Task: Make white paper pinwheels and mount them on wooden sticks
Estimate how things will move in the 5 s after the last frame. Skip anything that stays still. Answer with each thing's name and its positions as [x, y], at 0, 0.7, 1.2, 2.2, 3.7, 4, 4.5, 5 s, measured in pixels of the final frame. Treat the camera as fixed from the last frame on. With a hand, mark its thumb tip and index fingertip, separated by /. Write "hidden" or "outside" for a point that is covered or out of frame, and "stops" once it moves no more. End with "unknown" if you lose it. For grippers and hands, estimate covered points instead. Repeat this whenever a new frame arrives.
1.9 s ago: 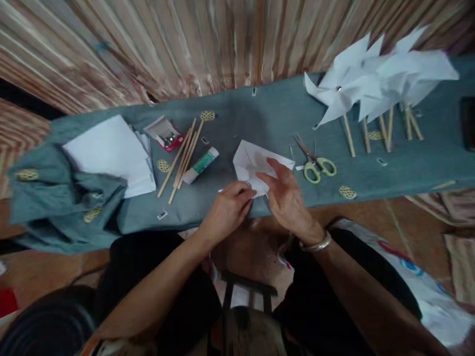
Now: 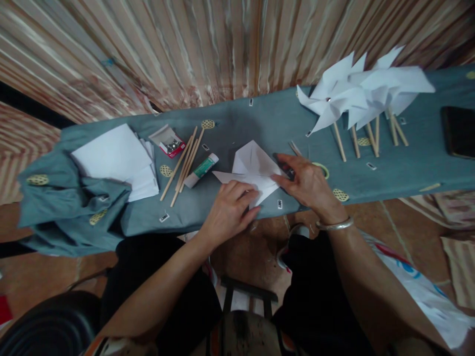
left hand: [258, 207]/[259, 195] [254, 212]/[256, 210] [228, 202]/[232, 201] [256, 211]/[259, 204] [252, 208]/[257, 201] [249, 206]/[255, 201] [248, 203]/[255, 199] [248, 202]/[254, 198]
right hand: [274, 174]/[275, 157] [304, 176]/[295, 162] [294, 189]/[287, 182] [275, 204]/[267, 191] [259, 191]/[257, 192] stops

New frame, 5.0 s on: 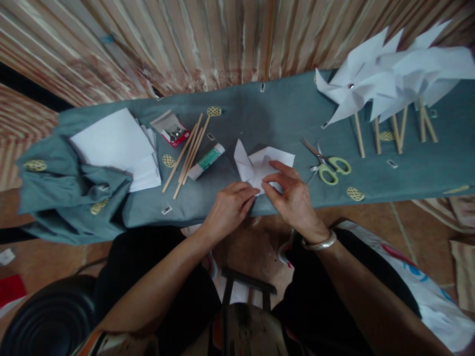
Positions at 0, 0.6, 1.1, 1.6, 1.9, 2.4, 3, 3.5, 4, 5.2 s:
left hand: [254, 197]/[261, 193] [253, 197]/[261, 193] [254, 199]/[260, 196] [253, 199]/[259, 197] [253, 199]/[258, 197] [253, 200]/[259, 197] [253, 192]/[259, 186] [267, 208]/[267, 206] [252, 201]/[254, 199] [263, 214]/[276, 206]
right hand: [265, 183]/[261, 184] [267, 187]/[252, 180] [262, 190]/[247, 178] [266, 188]/[248, 178] [285, 169]/[276, 152] [287, 158]/[283, 153] [296, 170]/[294, 175] [305, 173]/[301, 169] [303, 190]/[288, 184] [279, 191]/[273, 186]

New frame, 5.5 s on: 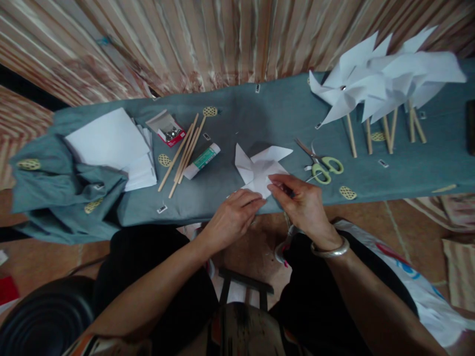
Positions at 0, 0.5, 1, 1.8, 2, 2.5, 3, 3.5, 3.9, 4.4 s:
left hand: [257, 210]/[268, 203] [257, 205]/[268, 202] [258, 202]/[266, 199] [256, 197]/[263, 197] stops
right hand: [270, 186]/[266, 179] [271, 190]/[266, 180] [274, 193]/[262, 185] [272, 194]/[258, 183] [273, 194]/[258, 183] [268, 194]/[255, 183] [268, 193]/[254, 183] [270, 193]/[256, 180] stops

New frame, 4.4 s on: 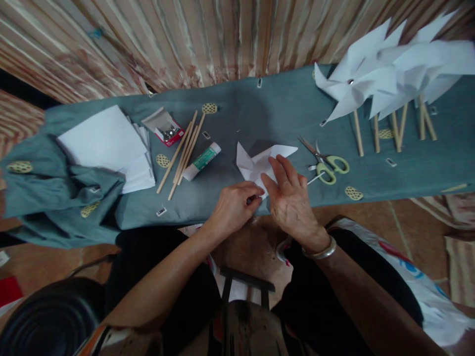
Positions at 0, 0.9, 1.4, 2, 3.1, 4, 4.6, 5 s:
white paper pinwheel: [259, 169] [261, 170] [258, 169] [260, 168] [262, 173] [264, 166] [277, 164] [277, 165]
left hand: [258, 198]/[265, 199] [258, 198]/[265, 197] [257, 197]/[265, 196] [258, 197]/[264, 196] [259, 198]/[266, 195] [232, 181]/[220, 153] [263, 187]/[259, 172] [272, 189]/[268, 167]
right hand: [268, 189]/[258, 179] [272, 190]/[261, 176] [267, 187]/[256, 177] [275, 185]/[261, 173] [298, 181]/[290, 161] [286, 173]/[290, 147] [317, 164]/[328, 131] [323, 157]/[328, 129]

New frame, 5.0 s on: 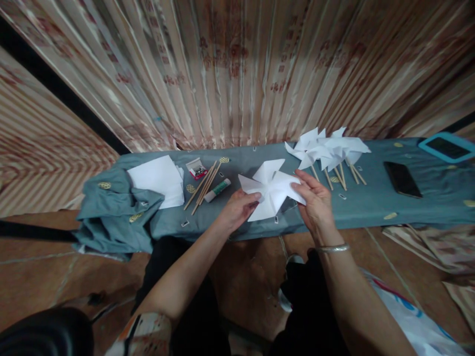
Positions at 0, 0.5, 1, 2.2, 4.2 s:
white paper pinwheel: [267, 188] [254, 185] [246, 181] [143, 154] [145, 162]
left hand: [264, 196]/[262, 189] [257, 192]/[251, 187] [243, 184]/[241, 180] [150, 159]/[142, 154] [145, 165]/[141, 161]
right hand: [290, 184]/[293, 171] [273, 191]/[277, 177] [270, 193]/[274, 180] [207, 173]/[203, 174] [203, 168]/[201, 170]

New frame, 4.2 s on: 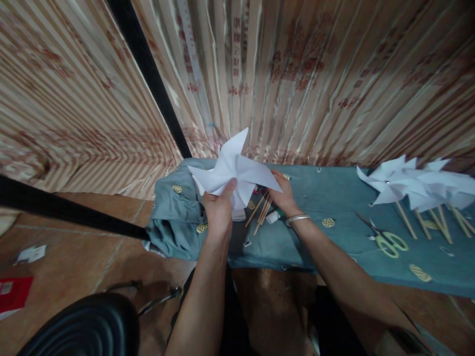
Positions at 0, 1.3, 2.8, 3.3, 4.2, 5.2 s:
white paper pinwheel: [235, 174] [323, 197] [363, 213] [359, 214] stops
left hand: [237, 179]/[228, 171] [327, 200]/[317, 195] [359, 217]/[354, 213] [362, 222]/[355, 219] [359, 222]/[355, 221] [359, 224]/[356, 225]
right hand: [264, 181]/[261, 183] [334, 220]/[326, 218] [371, 226]/[368, 224] [370, 225]/[367, 223] [368, 226]/[364, 224] [366, 225]/[360, 222]

